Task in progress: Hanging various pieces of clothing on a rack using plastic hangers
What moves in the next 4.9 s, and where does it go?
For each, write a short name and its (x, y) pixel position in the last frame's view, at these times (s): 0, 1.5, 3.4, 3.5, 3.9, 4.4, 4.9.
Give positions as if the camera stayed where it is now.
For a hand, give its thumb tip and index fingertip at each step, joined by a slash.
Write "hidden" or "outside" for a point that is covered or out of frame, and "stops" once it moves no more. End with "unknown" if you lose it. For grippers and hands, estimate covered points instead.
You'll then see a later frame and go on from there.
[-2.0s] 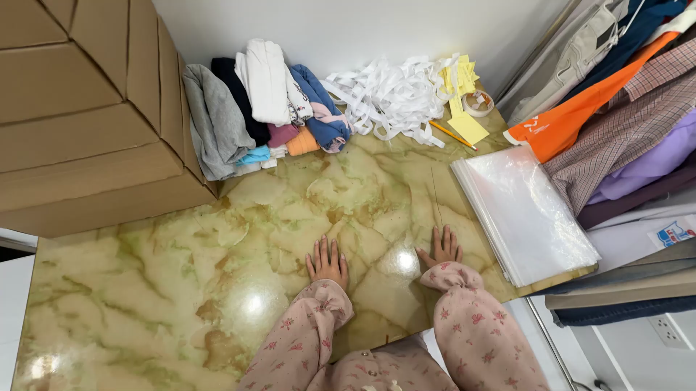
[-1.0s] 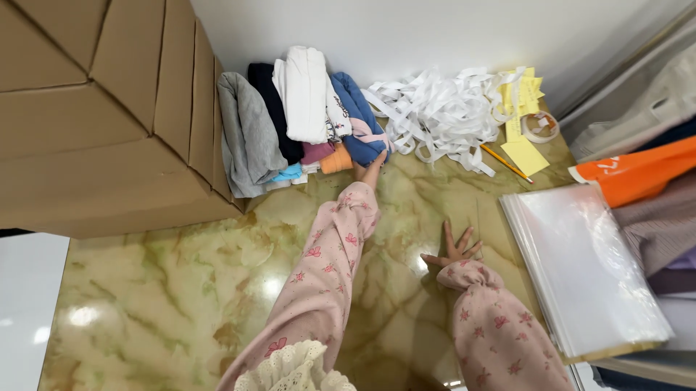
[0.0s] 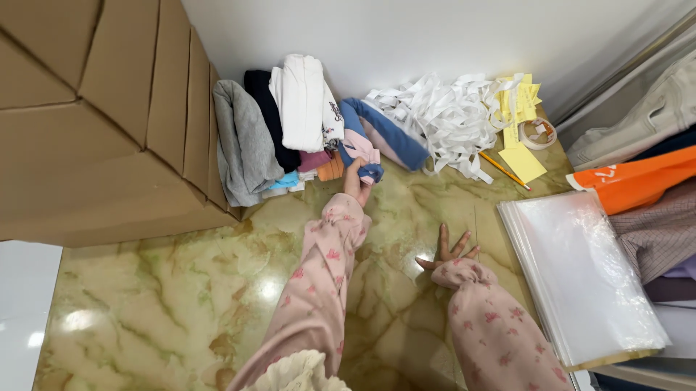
blue and pink striped shirt: (375, 136) (328, 267) outside outside outside outside outside
left hand: (367, 163)/(359, 157) (250, 358)/(260, 317) outside outside outside outside outside
right hand: (412, 262)/(444, 224) (360, 227)/(369, 229) outside outside outside outside outside

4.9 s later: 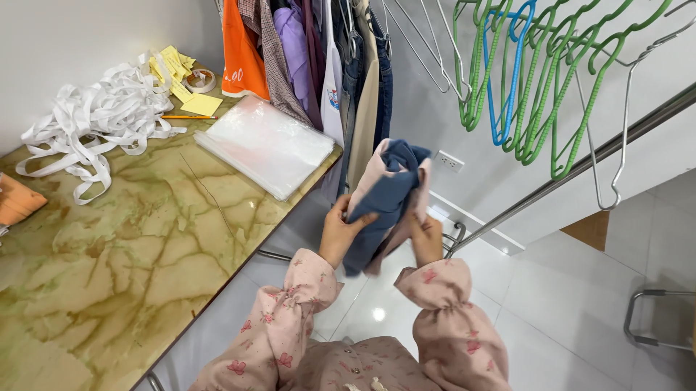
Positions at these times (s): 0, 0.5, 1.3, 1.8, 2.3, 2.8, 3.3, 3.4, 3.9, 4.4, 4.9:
blue and pink striped shirt: (387, 201) (392, 224) (387, 220) (414, 210) (373, 254) (405, 223) (379, 261) (379, 259) (370, 250) (390, 242) (390, 249)
left hand: (378, 215)/(364, 200) (382, 207)/(368, 199) (375, 192)/(374, 195) (393, 237)/(379, 208) (377, 191)/(385, 213) (405, 246)/(383, 204) (393, 214)/(386, 226) (387, 203)/(379, 218) (380, 215)/(380, 218) (402, 251)/(379, 212) (369, 218)/(373, 216)
right hand: (410, 210)/(402, 224) (439, 199)/(425, 206) (380, 230)/(388, 237) (435, 205)/(423, 208) (405, 220)/(397, 226) (408, 221)/(420, 209) (422, 212)/(433, 198) (412, 219)/(412, 214) (399, 226)/(390, 232) (400, 219)/(403, 219) (413, 223)/(412, 209)

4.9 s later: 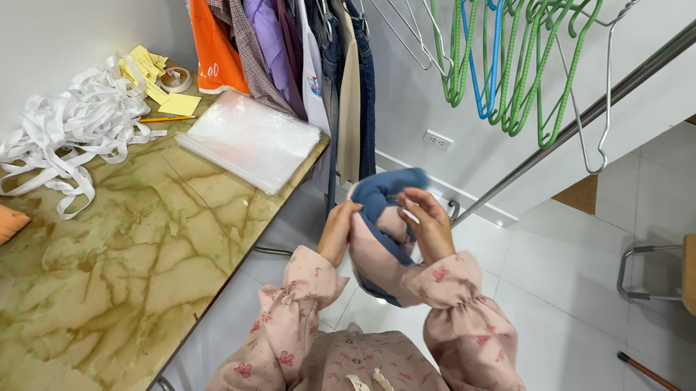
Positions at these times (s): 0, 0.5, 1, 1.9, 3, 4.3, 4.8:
blue and pink striped shirt: (383, 234) (368, 228) (364, 229) (389, 257) (365, 236) (376, 246) (388, 240)
left hand: (360, 204)/(363, 202) (374, 240)/(381, 229) (381, 229)/(385, 221) (388, 265)/(389, 212) (340, 205)/(335, 197) (374, 201)/(370, 212) (334, 188)/(329, 190)
right hand: (403, 205)/(401, 192) (380, 226)/(403, 210) (378, 233)/(393, 221) (418, 228)/(418, 248) (396, 232)/(402, 220) (412, 249)/(418, 235) (456, 228)/(460, 219)

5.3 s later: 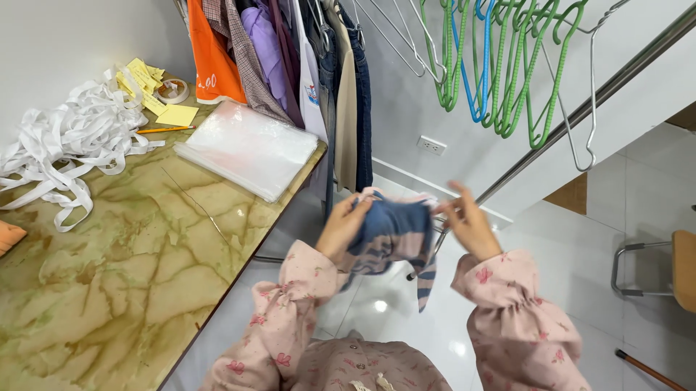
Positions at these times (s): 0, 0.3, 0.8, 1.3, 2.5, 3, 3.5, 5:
blue and pink striped shirt: (391, 234) (384, 257) (407, 255) (408, 235) (322, 175) (325, 146) (333, 189) (427, 246)
silver wire hanger: (423, 36) (423, 36) (423, 36) (423, 36) outside outside (431, 42) (487, 210)
left hand: (374, 199)/(380, 199) (411, 213)/(416, 210) (405, 241)/(406, 236) (361, 199)/(371, 197) (331, 113)/(332, 106) (340, 100)/(343, 95) (340, 144)/(347, 136) (361, 205)/(351, 194)
right hand: (443, 207)/(445, 184) (391, 243)/(404, 201) (442, 196)/(429, 193) (496, 184)/(492, 177) (422, 57)/(429, 44) (427, 64)/(424, 75) (456, 161)/(460, 183) (481, 209)/(505, 235)

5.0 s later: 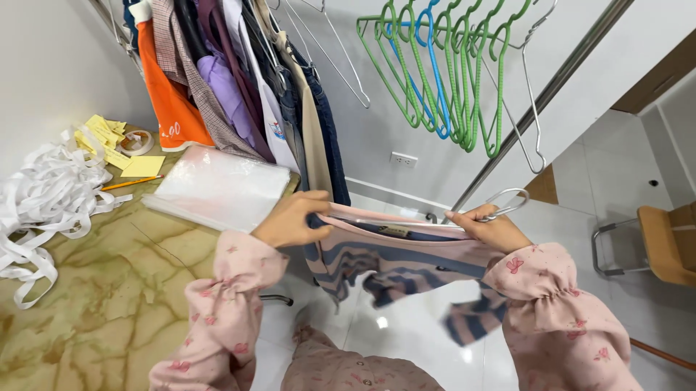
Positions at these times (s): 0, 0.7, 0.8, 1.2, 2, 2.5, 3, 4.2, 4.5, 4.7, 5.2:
blue and pink striped shirt: (402, 261) (401, 277) (402, 274) (394, 270) (407, 267) (402, 261) (409, 266) (353, 139) (334, 108) (328, 111) (339, 120)
silver wire hanger: (440, 223) (440, 219) (437, 215) (438, 218) (452, 219) (427, 198) (391, 175) (324, 37) outside outside (307, 10)
left hand: (333, 230)/(322, 221) (348, 234)/(348, 227) (351, 228)/(349, 227) (369, 235)/(360, 214) (328, 223)/(327, 195) (344, 203)/(338, 203) (349, 168)/(343, 158) (308, 93)/(314, 92) (307, 86)/(314, 86) (318, 87)/(323, 87) (321, 93)/(322, 87)
right hand: (448, 217)/(474, 239) (439, 205)/(452, 226) (432, 214)/(444, 231) (439, 204)/(443, 222) (462, 201)/(474, 221) (482, 227)/(489, 221) (471, 217)/(468, 230) (363, 103)/(357, 101) (342, 69)/(338, 65) (331, 61)/(330, 58) (352, 76)/(354, 76)

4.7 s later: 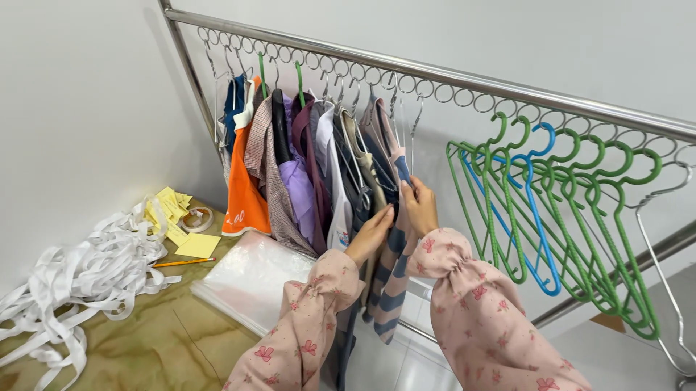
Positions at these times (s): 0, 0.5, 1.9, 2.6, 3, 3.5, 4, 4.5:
blue and pink striped shirt: (391, 223) (399, 229) (259, 334) stops
folded white garment: hidden hidden outside outside outside outside (162, 380) outside
left hand: (392, 209)/(394, 204) (395, 216)/(393, 205) (47, 388)/(78, 370) (4, 380)/(8, 380) outside outside outside/(190, 368) outside/(329, 348)
right hand: (406, 182)/(404, 177) (421, 194)/(422, 192) (254, 303)/(249, 298) (90, 353)/(82, 352) (102, 347)/(95, 346) (81, 360)/(78, 356) (228, 318)/(232, 312) (357, 380)/(369, 335)

